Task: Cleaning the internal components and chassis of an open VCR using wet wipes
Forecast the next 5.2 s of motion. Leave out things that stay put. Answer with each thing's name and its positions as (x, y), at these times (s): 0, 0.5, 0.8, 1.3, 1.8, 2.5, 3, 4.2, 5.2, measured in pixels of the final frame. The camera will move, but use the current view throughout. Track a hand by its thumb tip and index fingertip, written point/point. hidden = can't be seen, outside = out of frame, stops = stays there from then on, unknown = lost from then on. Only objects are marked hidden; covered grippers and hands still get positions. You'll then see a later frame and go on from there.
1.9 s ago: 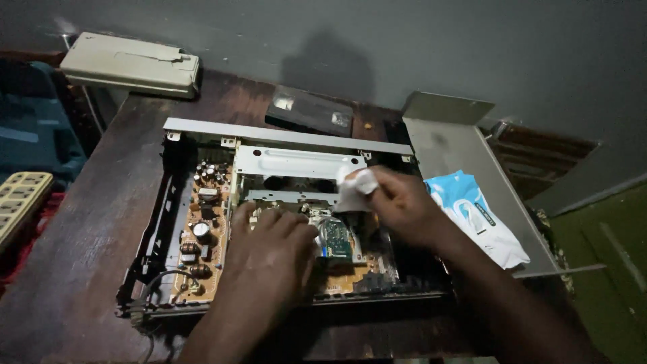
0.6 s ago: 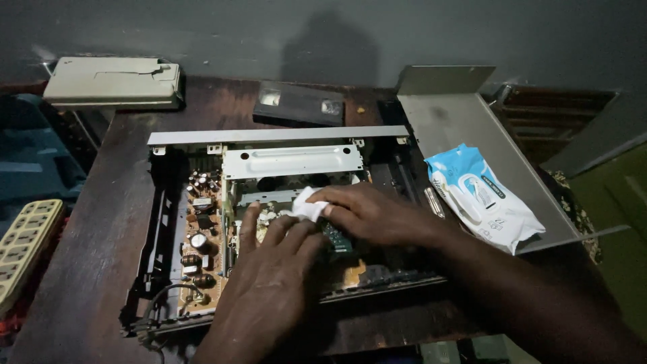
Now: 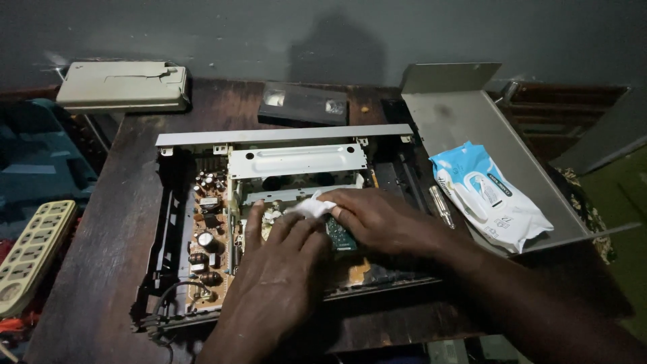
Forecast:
white wet wipe: (312, 208) (315, 209) (318, 206) (318, 204) (319, 204) (321, 202) (326, 202) (326, 203) (338, 195)
left hand: (310, 267)/(326, 242) (322, 270)/(328, 243) (291, 272)/(324, 237) (314, 266)/(328, 235) (321, 267)/(325, 214) (322, 267)/(321, 204) (317, 266)/(315, 195) (315, 263)/(308, 190) (292, 253)/(272, 183)
right hand: (334, 213)/(318, 200) (337, 215)/(321, 197) (340, 216)/(326, 195) (344, 215)/(329, 191) (345, 214)/(329, 190) (343, 213)/(328, 189) (344, 212)/(328, 189) (339, 213)/(328, 186) (357, 195)/(341, 176)

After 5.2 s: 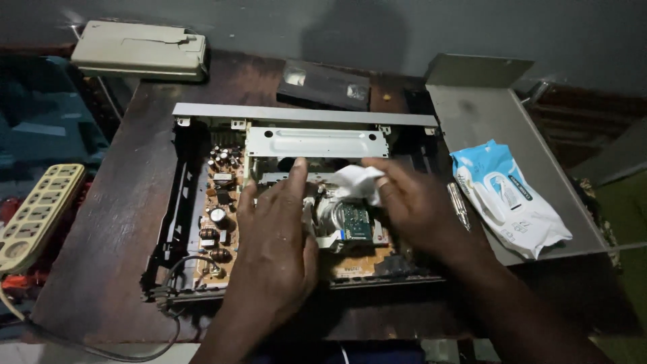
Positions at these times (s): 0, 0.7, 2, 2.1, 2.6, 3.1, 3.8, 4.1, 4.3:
white wet wipe: (359, 183) (391, 166) (331, 193) (328, 194) (321, 210) (318, 207) (319, 208) (326, 206) (320, 209)
left hand: (311, 237)/(299, 163) (305, 228)/(296, 166) (270, 219)/(242, 151) (272, 220)/(245, 152) (274, 222)/(255, 155) (273, 221)/(262, 158) (280, 222)/(274, 163) stops
right hand: (380, 185)/(363, 163) (425, 170)/(399, 149) (327, 203)/(332, 206) (322, 214)/(329, 213) (323, 215)/(324, 219) (323, 215)/(330, 223) (324, 213)/(328, 216) (345, 200)/(330, 196) (330, 215)/(323, 211)

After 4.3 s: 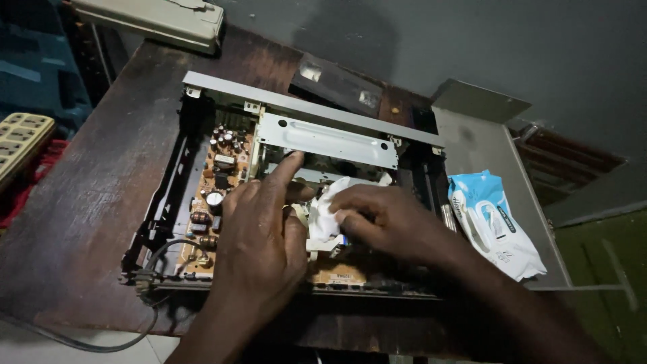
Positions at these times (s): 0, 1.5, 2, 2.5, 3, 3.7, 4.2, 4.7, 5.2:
white wet wipe: (327, 210) (373, 177) (380, 165) (329, 214) (341, 189) (330, 183) (335, 184) stops
left hand: (291, 216)/(296, 154) (290, 217)/(295, 154) (291, 217)/(297, 156) (290, 220)/(294, 154) (323, 246)/(338, 213) (348, 265)/(345, 244) (347, 259)/(346, 237) (342, 266)/(342, 235) (355, 250)/(356, 224)
right hand: (338, 219)/(328, 213) (399, 168)/(387, 152) (411, 163)/(398, 148) (340, 225)/(327, 222) (354, 186)/(355, 194) stops

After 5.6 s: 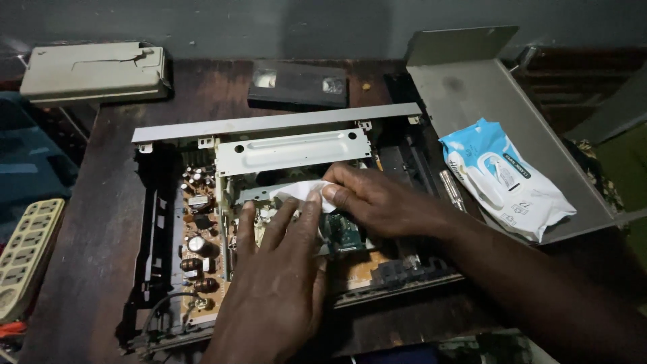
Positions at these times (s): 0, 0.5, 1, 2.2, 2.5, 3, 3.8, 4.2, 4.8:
white wet wipe: (304, 193) (302, 193) (301, 191) (318, 210) (320, 212) (318, 213) (316, 218) (318, 216) (307, 217)
left hand: (324, 266)/(310, 193) (328, 263)/(312, 193) (335, 260)/(314, 192) (312, 245)/(303, 177) (311, 253)/(312, 181) (303, 259)/(302, 175) (311, 249)/(299, 173) (316, 253)/(306, 174) (283, 228)/(255, 164)
right hand: (326, 192)/(329, 202) (326, 193)/(330, 202) (325, 192)/(330, 202) (329, 196)/(327, 207) (328, 198)/(331, 209) (325, 200)/(327, 210) (322, 206)/(322, 207) (326, 207)/(338, 212) (314, 219)/(319, 226)

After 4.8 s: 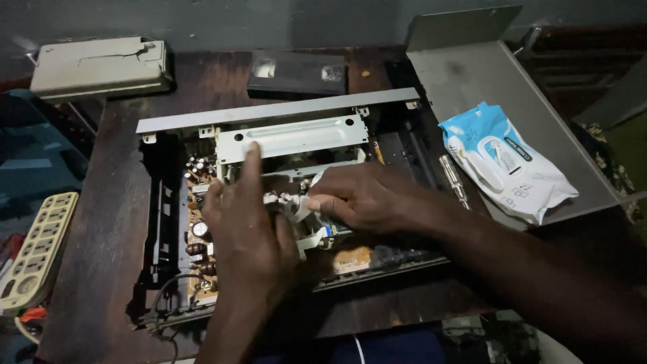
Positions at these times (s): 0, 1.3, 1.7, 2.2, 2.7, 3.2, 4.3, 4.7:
white wet wipe: (307, 202) (384, 157) (364, 196) (361, 196) stops
left hand: (282, 211)/(254, 149) (269, 225)/(250, 164) (266, 223)/(247, 164) (264, 224)/(241, 166) (259, 221)/(239, 166) (247, 225)/(214, 165) (196, 230)/(127, 189) (200, 229)/(142, 183)
right hand: (313, 204)/(319, 211) (391, 137)/(381, 143) (368, 202)/(363, 196) (379, 211)/(368, 203) (365, 202)/(376, 206) (369, 206)/(376, 207) (368, 201)/(377, 213) (379, 208)/(374, 210)

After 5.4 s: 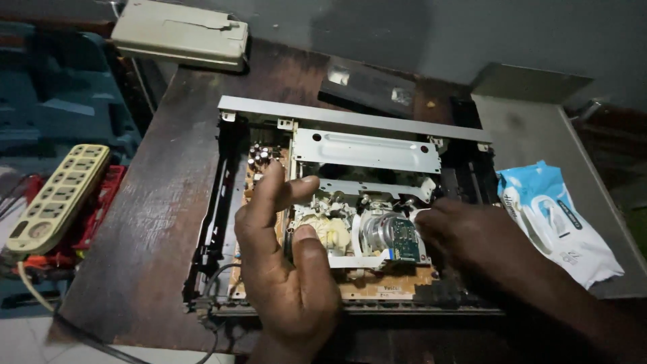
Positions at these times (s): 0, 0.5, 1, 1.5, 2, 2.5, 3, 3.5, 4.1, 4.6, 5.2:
white wet wipe: (418, 214) (419, 218) (469, 199) (468, 205) (453, 211) (442, 216) (428, 208) (451, 221) (435, 216) stops
left hand: (302, 230)/(269, 169) (308, 232)/(274, 165) (371, 216)/(381, 172) (447, 186)/(446, 175) (438, 188)/(438, 197) (444, 207)/(439, 205) (427, 218)/(430, 194) (455, 218)/(446, 215) (430, 224)/(447, 196) (434, 225)/(446, 180) (430, 216)/(446, 179)
right hand: (429, 237)/(428, 237) (426, 235)/(421, 229) (475, 195)/(460, 185) (492, 188)/(462, 165) (473, 196)/(443, 181) (460, 222)/(451, 204) (514, 175)/(490, 181) (466, 186)/(456, 190) (462, 192)/(457, 195) (458, 196)/(452, 200) (459, 196)/(454, 200)

